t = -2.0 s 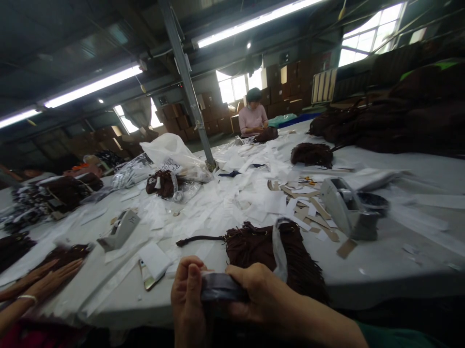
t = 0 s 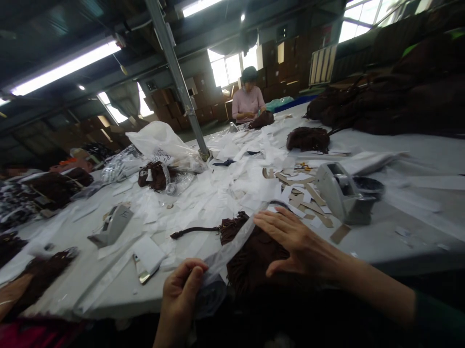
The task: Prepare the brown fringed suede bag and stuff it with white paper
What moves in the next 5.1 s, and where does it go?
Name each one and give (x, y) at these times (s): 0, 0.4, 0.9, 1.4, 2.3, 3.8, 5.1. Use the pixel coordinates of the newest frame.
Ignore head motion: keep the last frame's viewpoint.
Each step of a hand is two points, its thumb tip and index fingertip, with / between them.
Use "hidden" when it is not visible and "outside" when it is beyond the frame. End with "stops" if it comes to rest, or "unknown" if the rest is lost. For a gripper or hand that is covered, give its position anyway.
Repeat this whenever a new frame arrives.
paper-wrapped bag strap: (209, 285) (203, 307) (192, 299) (202, 279) (216, 281) (211, 291) (222, 285)
left hand: (199, 263)/(201, 268) outside/(209, 282) (185, 296)/(181, 262) (176, 274)/(174, 261) (178, 265)/(192, 257) (176, 273)/(195, 265) (238, 282)/(231, 255)
right hand: (262, 271)/(251, 224) (212, 328)/(220, 296) (228, 289)/(232, 264) (208, 285)/(204, 273) (219, 294)/(224, 275) (223, 309)/(230, 283) (231, 292)/(233, 275)

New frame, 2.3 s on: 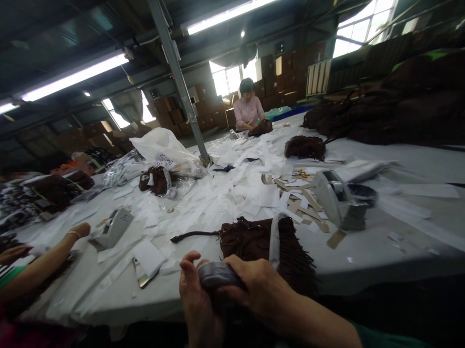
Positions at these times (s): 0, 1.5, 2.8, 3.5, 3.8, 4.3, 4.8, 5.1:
brown fringed suede bag: (265, 251) (265, 251) (265, 251) (267, 252) (270, 275) (279, 282) (283, 288) (279, 280)
paper-wrapped bag strap: (218, 278) (214, 287) (224, 282) (229, 273) (239, 265) (234, 263) (245, 265) (244, 263)
left hand: (184, 262)/(195, 256) (183, 267)/(199, 263) (239, 277)/(232, 254) (247, 267)/(239, 253) (219, 245)/(219, 245) (221, 237)/(224, 239) (234, 243)/(230, 245) (231, 242)/(234, 245)
right hand: (221, 291)/(225, 274) (225, 304)/(231, 281) (232, 290)/(234, 274) (239, 281)/(238, 272) (247, 270)/(248, 266) (258, 256)/(258, 251) (270, 228)/(260, 239) (240, 267)/(246, 261)

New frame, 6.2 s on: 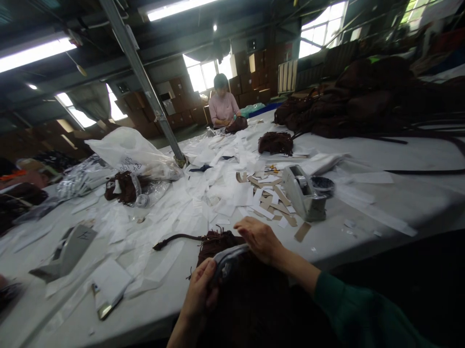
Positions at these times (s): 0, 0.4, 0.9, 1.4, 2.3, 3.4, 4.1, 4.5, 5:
brown fringed suede bag: (247, 295) (247, 290) (241, 292) (241, 301) (229, 297) stops
paper-wrapped bag strap: (224, 265) (230, 266) (225, 266) (220, 269) (224, 272) (223, 277) stops
small cardboard strip: hidden hidden hidden (277, 251) (242, 293) (234, 294) (212, 280) (217, 285) (219, 286)
left hand: (218, 259)/(221, 275) (218, 256)/(222, 272) (212, 257)/(218, 273) (204, 258)/(213, 273) (210, 264)/(219, 277) unknown
right hand: (239, 228)/(235, 232) (254, 230)/(248, 225) unknown

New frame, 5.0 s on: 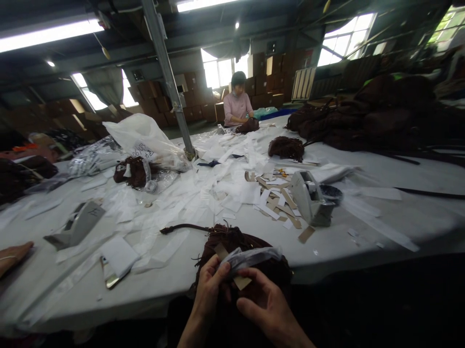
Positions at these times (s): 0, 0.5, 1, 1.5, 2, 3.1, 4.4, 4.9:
paper-wrapped bag strap: (236, 262) (240, 267) (237, 268) (240, 271) (239, 273) (235, 272) hidden (244, 262)
left hand: (229, 261)/(231, 265) (244, 273)/(247, 266) (234, 264)/(240, 267) (236, 266)/(243, 269) (234, 260)/(238, 275) (242, 273)/(245, 273) unknown
right hand: (238, 294)/(236, 275) (247, 265)/(241, 270) (239, 272)/(232, 265) (241, 277)/(234, 270) (242, 280)/(238, 277) (241, 262)/(234, 268) (349, 194)/(344, 194) (324, 196)/(327, 200)

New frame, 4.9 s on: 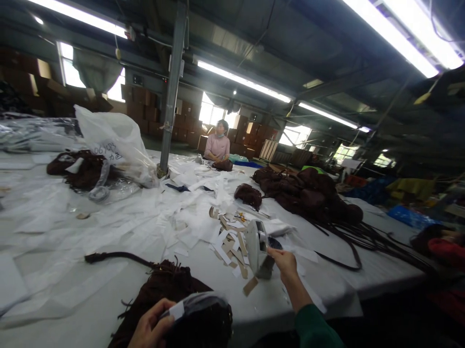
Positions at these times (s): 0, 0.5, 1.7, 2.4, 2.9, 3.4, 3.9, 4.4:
brown fringed suede bag: (174, 304) (174, 304) (174, 304) (174, 304) (174, 304) (174, 304) (136, 333) (148, 325)
paper-wrapped bag strap: (185, 307) (183, 304) (174, 308) (169, 306) (177, 311) (170, 308) (190, 282) (196, 246)
small cardboard strip: (176, 311) (171, 303) (158, 322) (146, 323) (134, 325) (131, 314) (178, 278) (181, 252)
left hand: (179, 310)/(177, 316) (175, 306)/(177, 308) (179, 325)/(183, 314) (174, 326)/(181, 314) (166, 306)/(169, 317) (161, 298)/(168, 309) (156, 296)/(159, 285) (145, 292)/(141, 284)

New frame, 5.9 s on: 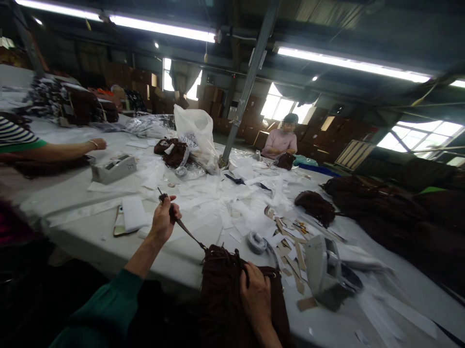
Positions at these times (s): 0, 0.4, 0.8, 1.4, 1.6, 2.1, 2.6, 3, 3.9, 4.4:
brown fringed suede bag: (236, 295) (233, 287) (241, 296) (240, 293) (240, 294) (239, 298) (238, 301) (229, 293) (221, 295) (223, 297)
white tissue paper strip: (381, 324) (381, 324) (381, 324) outside outside outside (357, 327) (250, 250) (245, 269) (248, 274)
left hand: (172, 197)/(176, 199) (248, 262)/(245, 272) (240, 271)/(234, 276) (238, 275)/(234, 277) (238, 275)/(234, 277) (238, 275)/(234, 278) (233, 263)/(229, 270) (234, 260)/(232, 270) (220, 249)/(229, 261) (233, 269)/(236, 264)
right hand: (245, 272)/(243, 264) (237, 260)/(234, 253) (294, 283)/(291, 270) outside outside outside (335, 324)/(334, 324) (241, 268)/(236, 281) (244, 264)/(239, 264) (246, 267)/(243, 263)

